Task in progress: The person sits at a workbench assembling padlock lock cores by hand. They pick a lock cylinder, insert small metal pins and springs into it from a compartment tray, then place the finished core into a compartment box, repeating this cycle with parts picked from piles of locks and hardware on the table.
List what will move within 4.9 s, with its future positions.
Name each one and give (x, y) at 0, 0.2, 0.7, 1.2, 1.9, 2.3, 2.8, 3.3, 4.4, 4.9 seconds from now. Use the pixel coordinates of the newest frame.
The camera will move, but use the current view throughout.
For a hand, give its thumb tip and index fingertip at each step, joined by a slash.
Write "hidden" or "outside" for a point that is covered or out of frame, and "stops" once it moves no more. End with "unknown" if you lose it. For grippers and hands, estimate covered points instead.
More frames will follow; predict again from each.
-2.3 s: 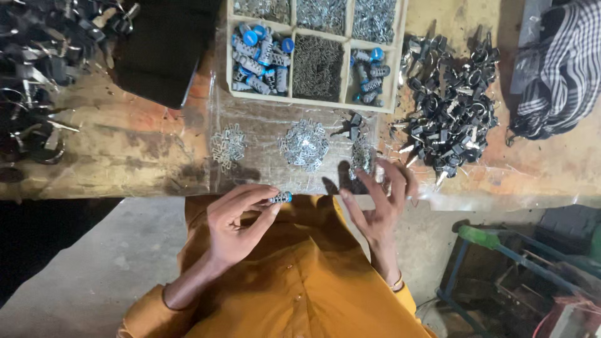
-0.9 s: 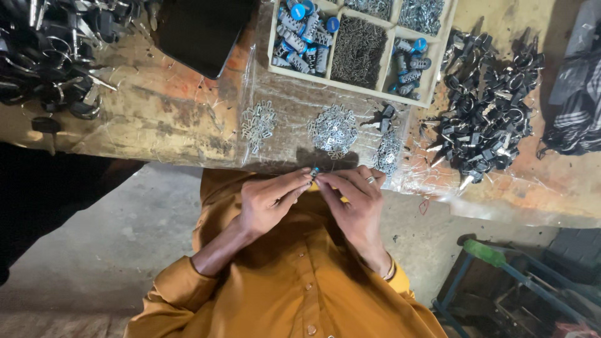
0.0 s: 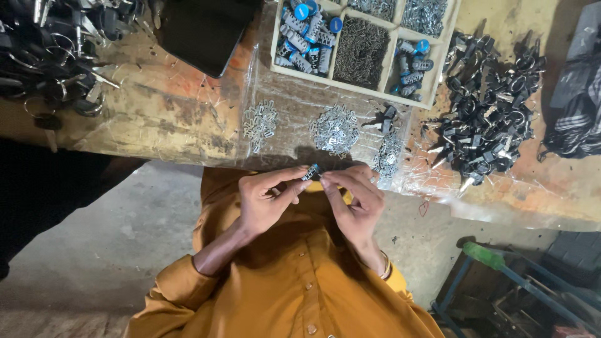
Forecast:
blue-capped lock cylinder: (311, 173) (312, 174) (328, 188) (314, 173) (312, 172) (305, 169) (268, 178) (254, 178) (260, 173) (259, 173)
left hand: (302, 183)/(302, 169) (302, 186)/(304, 170) (320, 198)/(322, 184) (306, 183)/(305, 170) (302, 182)/(305, 168) (295, 179)/(297, 169) (257, 187)/(259, 174) (246, 189)/(245, 174) (254, 184)/(248, 171) (250, 186)/(248, 173)
right hand: (326, 181)/(329, 174) (321, 182)/(329, 176) (342, 192)/(344, 182) (352, 191)/(367, 171) (324, 181)/(329, 174) (311, 180)/(312, 172) (273, 185)/(274, 178) (266, 173)/(265, 162) (267, 181)/(272, 165) (264, 184)/(272, 171)

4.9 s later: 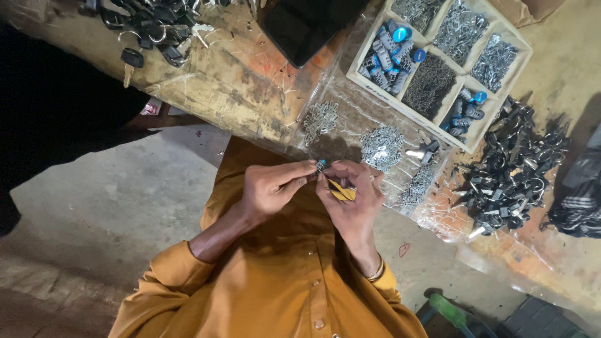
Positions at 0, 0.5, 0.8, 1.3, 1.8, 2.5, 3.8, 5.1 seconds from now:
blue-capped lock cylinder: (319, 166) (300, 161) (330, 171) (347, 180) (341, 180) (342, 176) (360, 195) (352, 201)
left hand: (306, 176)/(311, 163) (291, 171)/(291, 158) (320, 181)/(324, 167) (334, 187)/(340, 175) (329, 187)/(334, 173) (332, 183)/(334, 172) (347, 207)/(355, 192) (348, 201)/(320, 187)
right hand: (322, 178)/(337, 167) (318, 175)/(330, 159) (343, 190)/(347, 184) (351, 190)/(363, 180) (357, 188)/(370, 176) (349, 193)/(354, 191) (354, 204)/(362, 191) (354, 209)/(363, 196)

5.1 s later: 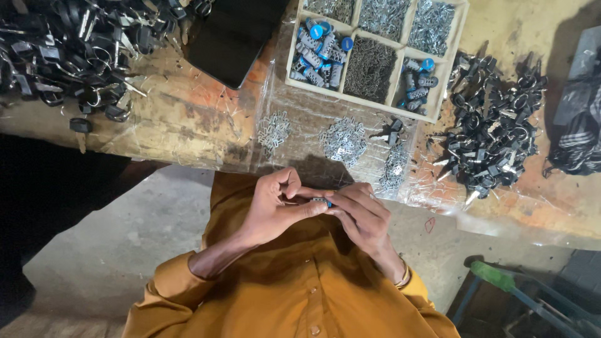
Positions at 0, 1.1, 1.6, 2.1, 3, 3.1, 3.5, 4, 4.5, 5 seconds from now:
blue-capped lock cylinder: (323, 202) (325, 187) (321, 194) hidden hidden hidden hidden hidden hidden hidden
black-headed keys on a ring: (393, 131) (374, 186) hidden hidden hidden hidden hidden hidden hidden hidden
blue-capped lock cylinder: hidden hidden hidden hidden hidden hidden hidden (444, 70) (375, 48) (376, 35)
black-headed keys on a ring: hidden hidden hidden hidden (506, 108) (506, 111) (423, 137) (409, 121) hidden hidden
left hand: (318, 203)/(286, 196) (318, 187)/(287, 184) (319, 198)/(287, 194) (314, 190)/(301, 183) (369, 126)/(371, 116) (388, 103)/(402, 92) (427, 71)/(432, 73) (442, 77)/(445, 67) (366, 60)/(373, 40) (366, 46)/(372, 24)
right hand: (329, 208)/(332, 194) (371, 188)/(377, 176) (346, 206)/(339, 195) outside (513, 118)/(520, 105) (510, 123)/(519, 107) (415, 144)/(426, 131) (418, 141)/(396, 114) (388, 74)/(394, 59) (392, 45)/(397, 30)

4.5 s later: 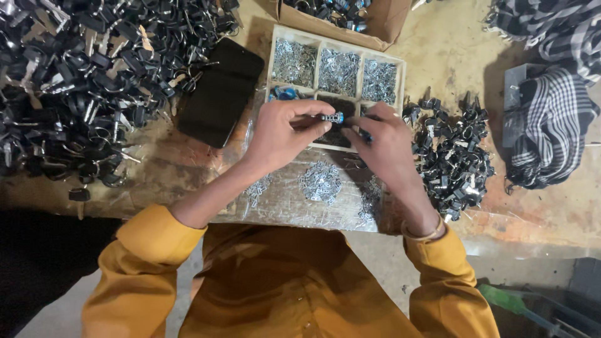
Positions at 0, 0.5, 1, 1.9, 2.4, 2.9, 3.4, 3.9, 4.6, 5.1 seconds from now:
right hand: (348, 133)/(351, 122) (347, 112)/(348, 102) (344, 108)/(344, 100) (340, 116)/(340, 107) (338, 111)/(337, 104) (350, 112)/(354, 107) (337, 117)/(332, 112) (345, 113)/(344, 99) (341, 109)/(340, 101) (336, 112)/(336, 104)

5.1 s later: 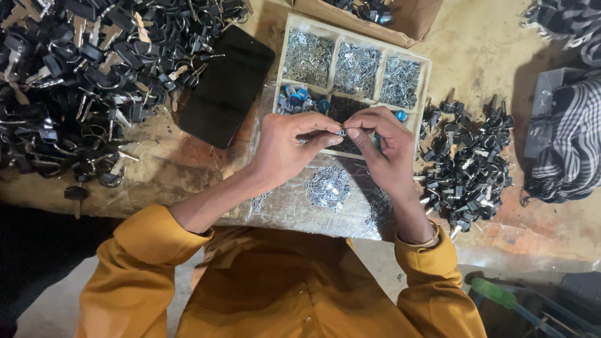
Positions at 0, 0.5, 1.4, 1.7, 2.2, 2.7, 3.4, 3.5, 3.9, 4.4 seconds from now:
right hand: (349, 132)/(349, 123) (356, 131)/(357, 120) (352, 135)/(349, 127) (347, 139)/(343, 128) (365, 127)/(365, 118) (354, 135)/(355, 125) (355, 134)/(353, 126) (354, 135)/(352, 127) (358, 137)/(348, 122) (380, 185)/(384, 180)

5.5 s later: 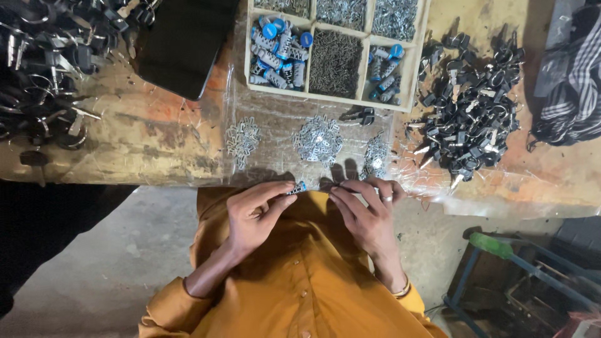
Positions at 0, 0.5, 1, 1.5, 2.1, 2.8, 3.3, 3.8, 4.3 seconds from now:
right hand: (334, 199)/(336, 190) (320, 193)/(322, 191) (308, 200)/(308, 186) (327, 196)/(328, 181) (306, 190)/(313, 186) (342, 188)/(357, 168) (340, 203)/(338, 196) (311, 192)/(319, 186) (357, 167)/(371, 149)

